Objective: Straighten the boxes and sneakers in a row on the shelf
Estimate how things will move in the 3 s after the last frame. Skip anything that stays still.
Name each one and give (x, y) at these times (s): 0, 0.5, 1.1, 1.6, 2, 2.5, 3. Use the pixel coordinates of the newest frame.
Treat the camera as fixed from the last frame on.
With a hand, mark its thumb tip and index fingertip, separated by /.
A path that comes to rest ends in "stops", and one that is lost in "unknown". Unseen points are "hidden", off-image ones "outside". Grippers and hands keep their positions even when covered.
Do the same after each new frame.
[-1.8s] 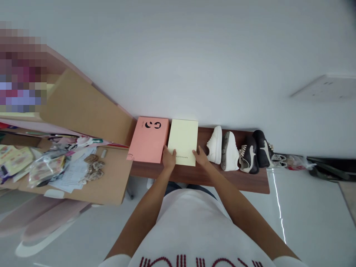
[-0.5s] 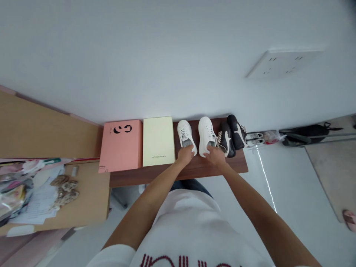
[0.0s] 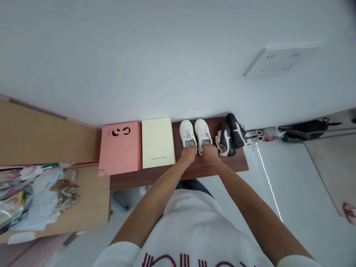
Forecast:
black sneaker with white stripe: (225, 139) (225, 139) (225, 139) (225, 139) (224, 138) (225, 133) (224, 131)
left hand: (194, 154)/(196, 151) (194, 153)/(195, 151) (203, 157)/(203, 151) (225, 157)/(222, 149) (226, 155)/(224, 153) (228, 149)/(228, 147) (228, 143)/(228, 143)
right hand: (202, 152)/(203, 150) (201, 151)/(202, 150) (217, 149)/(217, 145) (242, 147)/(243, 140) (238, 146)/(239, 144) (238, 147)/(237, 145) (235, 145)/(233, 143)

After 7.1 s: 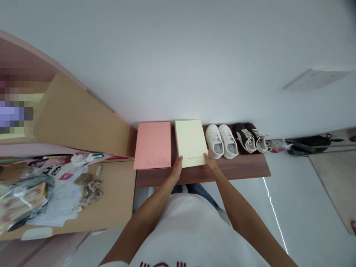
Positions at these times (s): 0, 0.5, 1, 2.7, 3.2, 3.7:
black sneaker with white stripe: (245, 138) (245, 138) (245, 138) (252, 136) (257, 141) (259, 146)
black sneaker with white stripe: (258, 138) (258, 138) (258, 138) (264, 134) stops
left hand: (181, 158)/(180, 155) (200, 171)/(193, 156) (185, 167)/(181, 162) (256, 154)/(258, 148) (262, 150)/(260, 150) (255, 161)/(250, 153)

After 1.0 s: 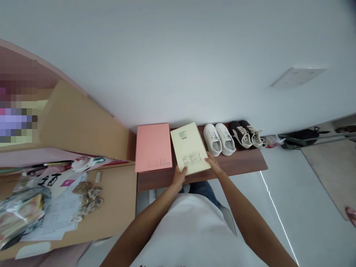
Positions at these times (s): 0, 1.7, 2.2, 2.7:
pale yellow shoebox: (190, 148) (196, 142) stops
black sneaker with white stripe: (240, 135) (247, 132) (252, 137) (254, 141)
black sneaker with white stripe: (251, 133) (258, 130) stops
left hand: (186, 167)/(182, 162) (252, 150)/(254, 143) (257, 145)/(256, 145) (252, 156)/(247, 149)
right hand: (205, 158)/(206, 152) (251, 144)/(249, 142) unknown

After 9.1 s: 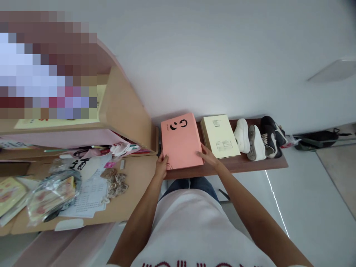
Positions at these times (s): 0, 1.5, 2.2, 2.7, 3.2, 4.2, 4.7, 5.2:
left hand: (169, 153)/(166, 150) (167, 147)/(157, 143) (212, 143)/(203, 139) unknown

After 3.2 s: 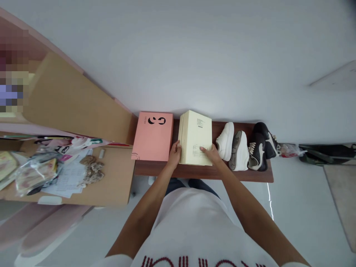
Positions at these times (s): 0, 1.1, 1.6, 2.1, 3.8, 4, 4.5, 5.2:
pale yellow shoebox: (196, 138) (189, 138) (191, 141) (199, 141) (190, 137) stops
white sneaker: (239, 151) (239, 151) (239, 151) (239, 151) (239, 151) (239, 151) (237, 151) (239, 141)
left hand: (179, 145)/(178, 141) (188, 152)/(179, 139) unknown
right hand: (200, 148)/(204, 144) (195, 152)/(197, 141) (198, 153)/(200, 144) (215, 150)/(215, 144) (208, 146)/(211, 141) (229, 148)/(229, 144) (236, 170)/(238, 168) (236, 161)/(236, 158)

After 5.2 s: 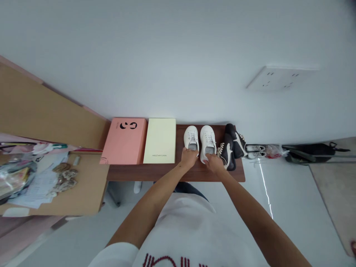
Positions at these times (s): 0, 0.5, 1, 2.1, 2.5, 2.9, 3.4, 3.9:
black sneaker with white stripe: (226, 152) (226, 152) (226, 152) (226, 152) (221, 153) (221, 145) (219, 141) (219, 141)
left hand: (197, 158)/(196, 157) (193, 157)/(194, 156) (193, 155)/(193, 155) (226, 172)/(225, 165) (226, 174)/(224, 168) (230, 161)/(228, 160) (224, 155)/(225, 156) (224, 153)/(224, 154)
right hand: (204, 162)/(206, 160) (200, 159)/(200, 158) (200, 157)/(201, 156) (245, 151)/(249, 147) (234, 157)/(236, 156) (236, 156)/(236, 153) (235, 154)/(233, 151) (232, 155)/(232, 153)

